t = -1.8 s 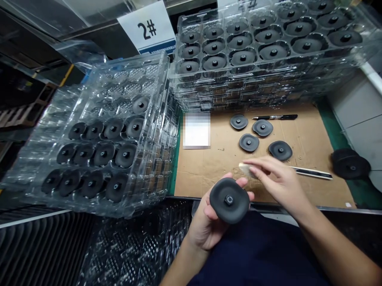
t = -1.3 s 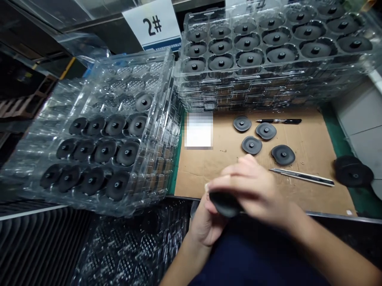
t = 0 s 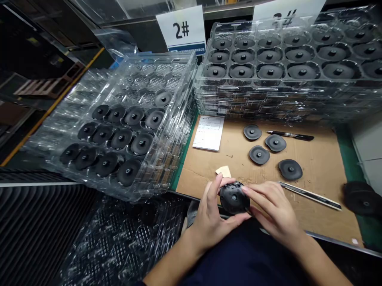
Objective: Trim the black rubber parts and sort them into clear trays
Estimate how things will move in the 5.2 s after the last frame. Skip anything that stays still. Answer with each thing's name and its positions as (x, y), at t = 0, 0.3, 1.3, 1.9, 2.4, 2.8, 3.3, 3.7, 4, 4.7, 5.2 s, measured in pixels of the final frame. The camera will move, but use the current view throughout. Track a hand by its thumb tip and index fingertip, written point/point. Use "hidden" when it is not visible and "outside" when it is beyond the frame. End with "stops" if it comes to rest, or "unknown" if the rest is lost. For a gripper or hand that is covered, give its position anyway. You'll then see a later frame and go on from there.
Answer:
cream wedge sponge: (224, 172) (224, 172) (224, 172) (224, 172) (224, 172) (224, 172) (224, 172) (220, 185) (236, 202) (261, 198) (257, 190)
black rubber disc: (234, 199) (246, 199) (104, 215) hidden hidden hidden hidden hidden hidden hidden hidden
black rubber disc: hidden hidden hidden hidden outside (287, 184) (200, 191) (194, 188) (208, 184) (227, 182) (228, 182)
left hand: (242, 218)/(219, 178) (232, 199)/(238, 202) (116, 224)/(115, 216) (245, 193)/(266, 200) unknown
right hand: (254, 204)/(244, 190) (253, 206)/(247, 205) (231, 193)/(233, 194) outside unknown

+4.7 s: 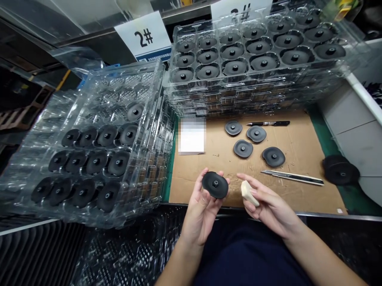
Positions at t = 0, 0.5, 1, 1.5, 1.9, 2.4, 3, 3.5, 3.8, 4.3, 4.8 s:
cream wedge sponge: (249, 193) (245, 185) (246, 183) (206, 197) (199, 189) (223, 180) (219, 169) (235, 175) (203, 185) (207, 210) (229, 182)
black rubber disc: (215, 184) (216, 184) (209, 185) (215, 190) (216, 189) (220, 192) (224, 195) (215, 186) (212, 196) (210, 195) (213, 193)
left hand: (207, 189)/(207, 172) (208, 188)/(208, 174) (198, 188)/(204, 174) (209, 203)/(209, 176) (213, 213)/(215, 176) unknown
right hand: (249, 190)/(240, 176) (250, 189)/(246, 188) (244, 186)/(244, 182) (212, 205)/(199, 196) (221, 213)/(205, 200) (233, 197)/(214, 190) (229, 175)/(215, 169) (237, 180)/(228, 172) (210, 197)/(197, 191) (223, 212)/(207, 202) (243, 204)/(227, 194)

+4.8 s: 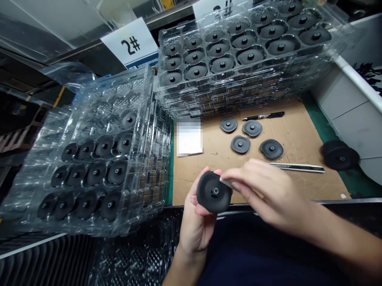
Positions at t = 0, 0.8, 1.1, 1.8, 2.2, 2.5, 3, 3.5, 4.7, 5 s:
cream wedge sponge: (226, 180) (258, 184) (239, 180) (216, 183) (243, 188) (247, 172) (240, 174) (235, 176) (186, 219) (187, 198)
black rubber disc: (214, 191) (215, 188) (221, 188) (219, 196) (212, 203) (216, 204) (222, 220) (197, 205) (208, 214) (210, 217)
left hand: (201, 209)/(207, 174) (201, 199)/(208, 170) (214, 198)/(213, 171) (210, 194)/(217, 173) (194, 209)/(214, 182) (198, 211)/(218, 182) (214, 212)/(220, 190) (182, 226)/(196, 184) unknown
right hand: (241, 200)/(225, 191) (261, 184)/(251, 176) (248, 192)/(234, 177) (234, 191)/(219, 191) (241, 184)/(234, 181) (244, 180)/(234, 171) (220, 209)/(204, 214) (237, 178)/(228, 178) (202, 228)/(187, 225) (202, 200)/(189, 198)

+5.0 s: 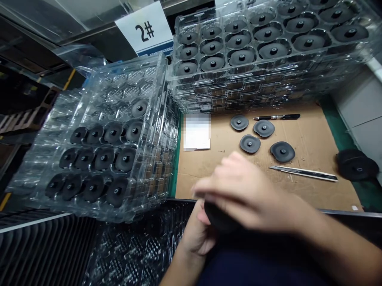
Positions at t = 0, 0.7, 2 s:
cream wedge sponge: (196, 191) (223, 171) (223, 171)
black rubber disc: (221, 213) (215, 202) (201, 238)
left hand: (207, 210)/(229, 182) (189, 188)/(227, 182) (189, 233)/(196, 242)
right hand: (216, 195)/(201, 192) (253, 185)/(245, 182) (224, 208)/(219, 200)

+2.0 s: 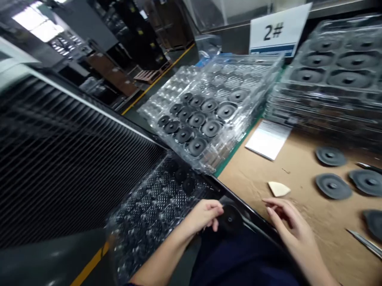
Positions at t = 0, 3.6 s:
left hand: (225, 207)/(222, 218) (350, 282)/outside
right hand: (268, 215)/(265, 204) outside/(328, 239)

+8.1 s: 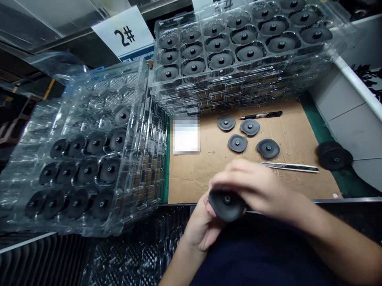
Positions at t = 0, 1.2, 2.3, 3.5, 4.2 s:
cream wedge sponge: hidden (203, 201) (201, 201) (222, 177) (222, 177)
black rubber disc: (227, 200) (219, 191) hidden (211, 194) (232, 208)
right hand: (232, 187)/(217, 187) (224, 201)/(208, 196) (225, 212)/(207, 200) (239, 182)/(228, 180) (242, 213)/(229, 199)

